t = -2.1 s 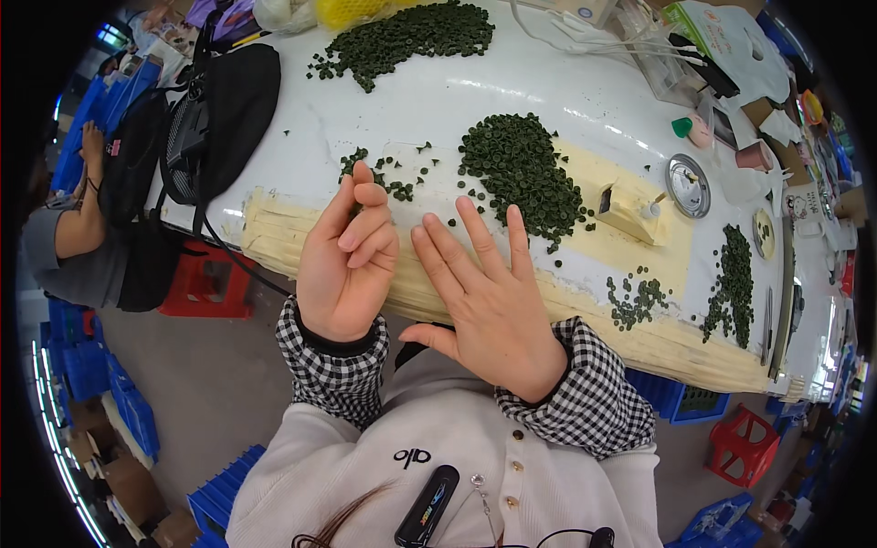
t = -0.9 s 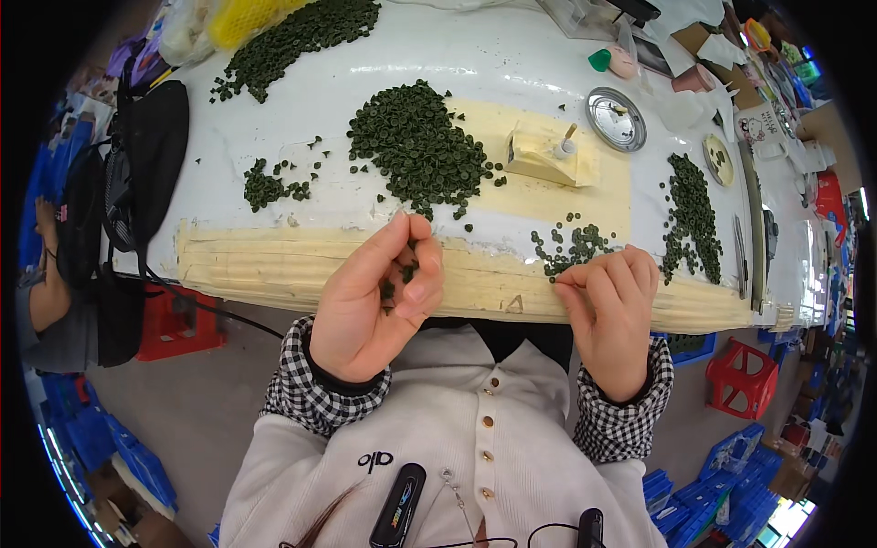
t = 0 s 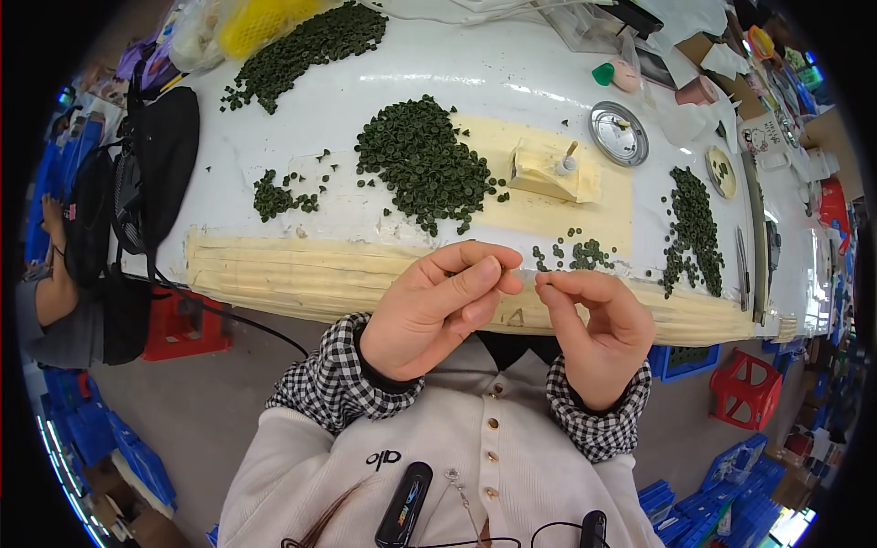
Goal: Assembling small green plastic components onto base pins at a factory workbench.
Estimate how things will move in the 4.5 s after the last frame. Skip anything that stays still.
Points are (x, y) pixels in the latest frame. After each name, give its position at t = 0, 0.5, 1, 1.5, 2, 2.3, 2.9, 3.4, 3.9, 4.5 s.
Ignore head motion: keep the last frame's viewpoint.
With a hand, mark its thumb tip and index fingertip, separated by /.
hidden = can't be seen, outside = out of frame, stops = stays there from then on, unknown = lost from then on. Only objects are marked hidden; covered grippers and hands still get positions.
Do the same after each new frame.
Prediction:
handful of small green plastic cones: (444, 283) (463, 278) (462, 289) (456, 281) (464, 282) (462, 291) stops
small green plastic cone: hidden (517, 274) (527, 285) (515, 281) (522, 292) (527, 285) (531, 293) (529, 288) (528, 316) (529, 302)
left hand: (483, 261)/(510, 256) (499, 278)/(523, 263) (502, 281)/(525, 278) (494, 270)/(514, 289) (504, 274)/(518, 292) (509, 286)/(520, 289) (513, 297)/(522, 296) (511, 291)/(523, 294) (513, 327)/(512, 305) (515, 318)/(513, 301)
right hand: (548, 294)/(556, 274) (543, 294)/(547, 274) (539, 290)/(544, 273) (530, 294)/(533, 280) (527, 302)/(538, 288) (533, 294)/(542, 284) (537, 297)/(541, 283) (534, 295)/(545, 284) (530, 318)/(538, 302) (535, 306)/(544, 293)

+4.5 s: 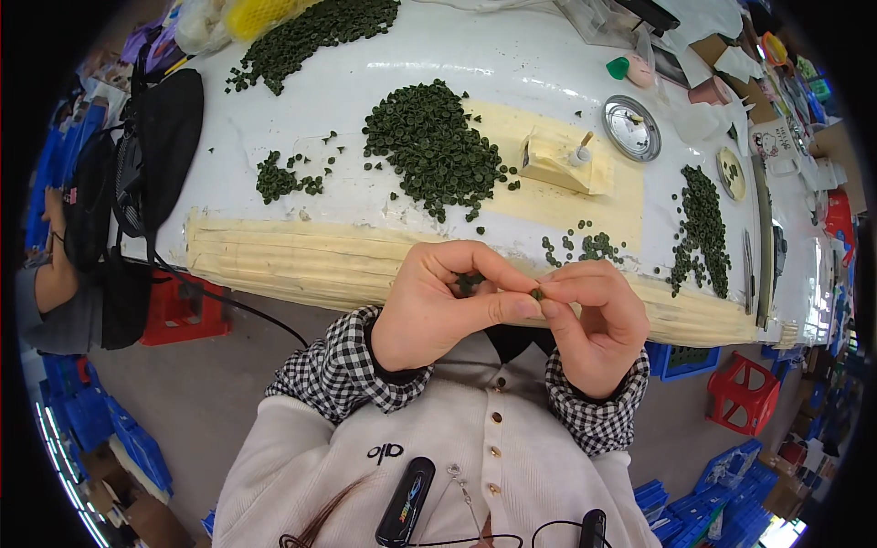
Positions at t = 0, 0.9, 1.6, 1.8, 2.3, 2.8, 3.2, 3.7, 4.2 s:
small green plastic cone: (537, 293) (537, 284) (539, 285) (541, 281) (535, 273) (534, 276) (534, 275) (537, 276) (536, 284)
left hand: (523, 309)/(521, 291) (523, 294)/(531, 281) (525, 294)/(530, 285) (524, 293)/(533, 277) (520, 287)/(527, 273) (516, 286)/(525, 274) (516, 284)/(525, 272) (519, 282)/(522, 275) (518, 293)/(523, 281)

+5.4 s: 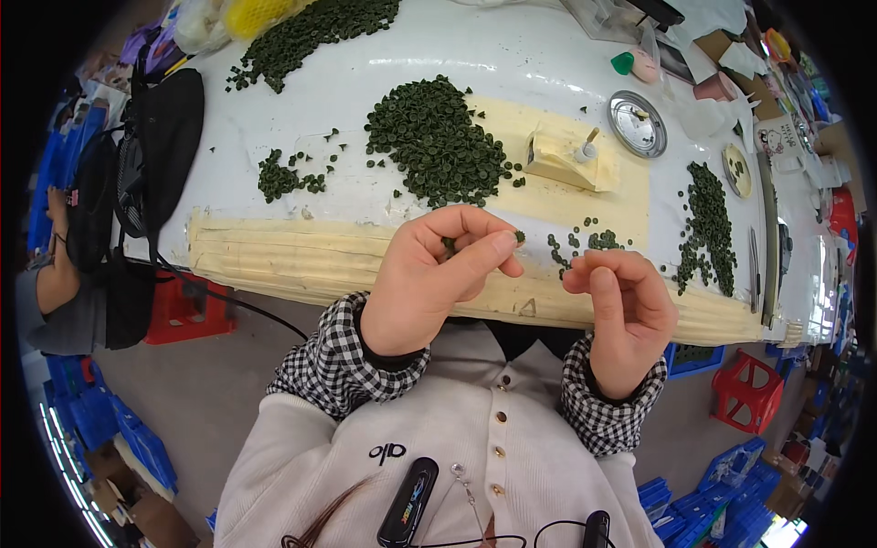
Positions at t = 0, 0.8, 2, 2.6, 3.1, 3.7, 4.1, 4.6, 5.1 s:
handful of small green plastic cones: (449, 247) (425, 211) hidden (490, 255) (485, 258) (484, 255) (485, 259) (488, 262) (489, 267)
small green plastic cone: hidden hidden (529, 242) (552, 257) (546, 260) (547, 262) (547, 263) (554, 267) (556, 274)
left hand: (497, 238)/(507, 242) (429, 167)/(468, 161) (517, 235)/(553, 231) (528, 255)/(551, 247) (525, 255)/(553, 248) (526, 258)/(545, 244) (528, 262)/(552, 248) (534, 268)/(557, 254) (541, 282)/(555, 263)
right hand: (595, 273)/(591, 258) (589, 293)/(599, 287) (599, 290)/(609, 293) (607, 295)/(602, 293) (589, 289)/(584, 288) (579, 287)/(576, 283) (579, 288)/(577, 283) (569, 280)/(571, 277) (563, 278)/(569, 278)

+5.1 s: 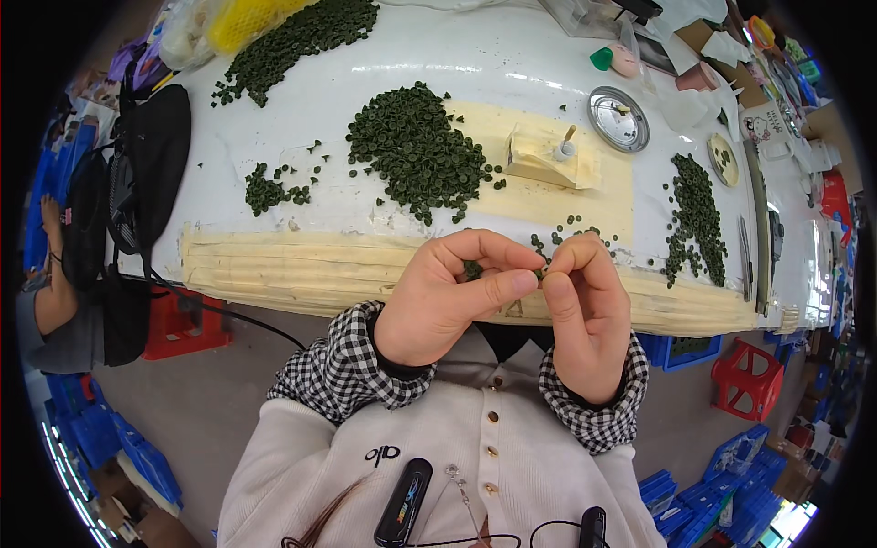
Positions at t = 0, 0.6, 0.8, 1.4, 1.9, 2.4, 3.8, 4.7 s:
handful of small green plastic cones: (471, 270) (472, 280) (467, 271) (474, 278) (475, 282) (437, 236) (456, 297) hidden
left hand: (524, 282)/(537, 263) (525, 292)/(536, 273) (522, 274)/(535, 258) (526, 280)/(536, 276) (523, 287)/(533, 274) (438, 200)/(460, 199) (481, 239)/(529, 224) (495, 245)/(519, 236)
right hand: (546, 277)/(552, 277) (542, 284)/(555, 268) (540, 280)/(548, 268) (551, 283)/(554, 268) (547, 286)/(552, 271) (601, 281)/(608, 276) (577, 284)/(585, 268) (580, 278)/(574, 266)

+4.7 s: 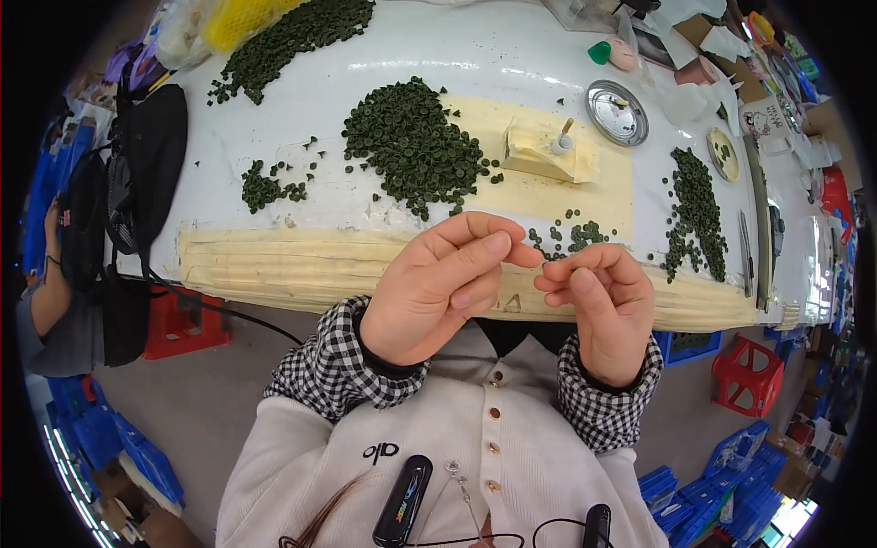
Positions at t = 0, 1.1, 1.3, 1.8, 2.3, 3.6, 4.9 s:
small green plastic cone: hidden (528, 264) (529, 265) (534, 285) (536, 276) hidden hidden
left hand: (492, 240)/(517, 230) (504, 259)/(535, 255) (504, 256)/(535, 256) (510, 271)/(537, 276) (518, 282)/(533, 275) (447, 188)/(472, 197) (495, 242)/(530, 222)
right hand: (579, 273)/(573, 261) (548, 279)/(560, 264) (541, 274)/(554, 263) (533, 295)/(545, 281) (540, 288)/(553, 274) (599, 263)/(605, 252) (576, 276)/(578, 262)

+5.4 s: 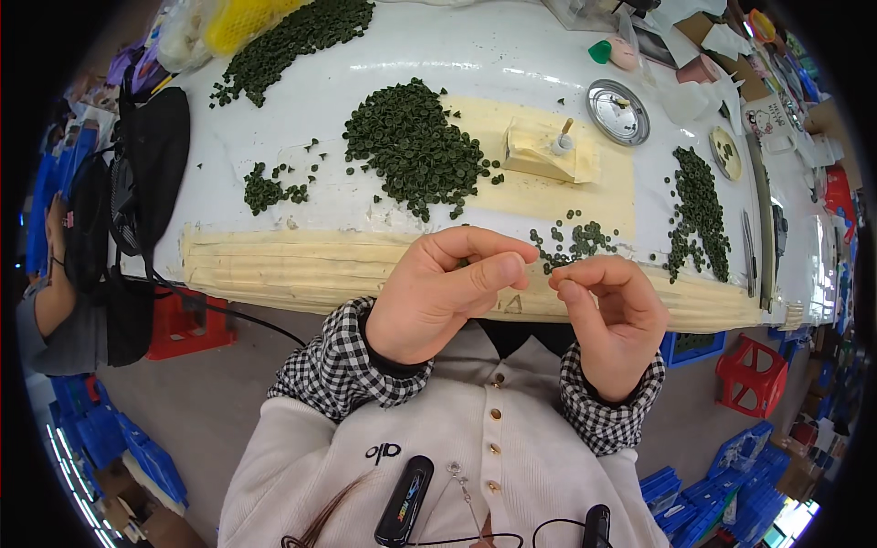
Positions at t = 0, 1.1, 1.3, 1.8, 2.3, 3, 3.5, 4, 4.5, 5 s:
small green plastic cone: hidden (535, 270) (538, 276) (540, 293) (537, 277) (542, 283) (539, 272) (543, 277) (541, 275) (479, 196)
left hand: (506, 267)/(525, 250) (520, 276)/(535, 254) (523, 283)/(535, 264) (520, 300)/(530, 288) (524, 284)/(526, 271) (527, 286)/(538, 278) (521, 278)/(532, 270) (527, 284)/(535, 271) (524, 284)/(532, 271) (454, 197)/(479, 208)
right hand: (562, 290)/(571, 273) (546, 293)/(554, 277) (544, 291)/(554, 279) (549, 300)/(567, 288) (538, 293)/(549, 273) (545, 289)/(560, 279) (546, 286)/(556, 272) (547, 290)/(558, 272) (547, 287)/(556, 266) (605, 268)/(610, 247)

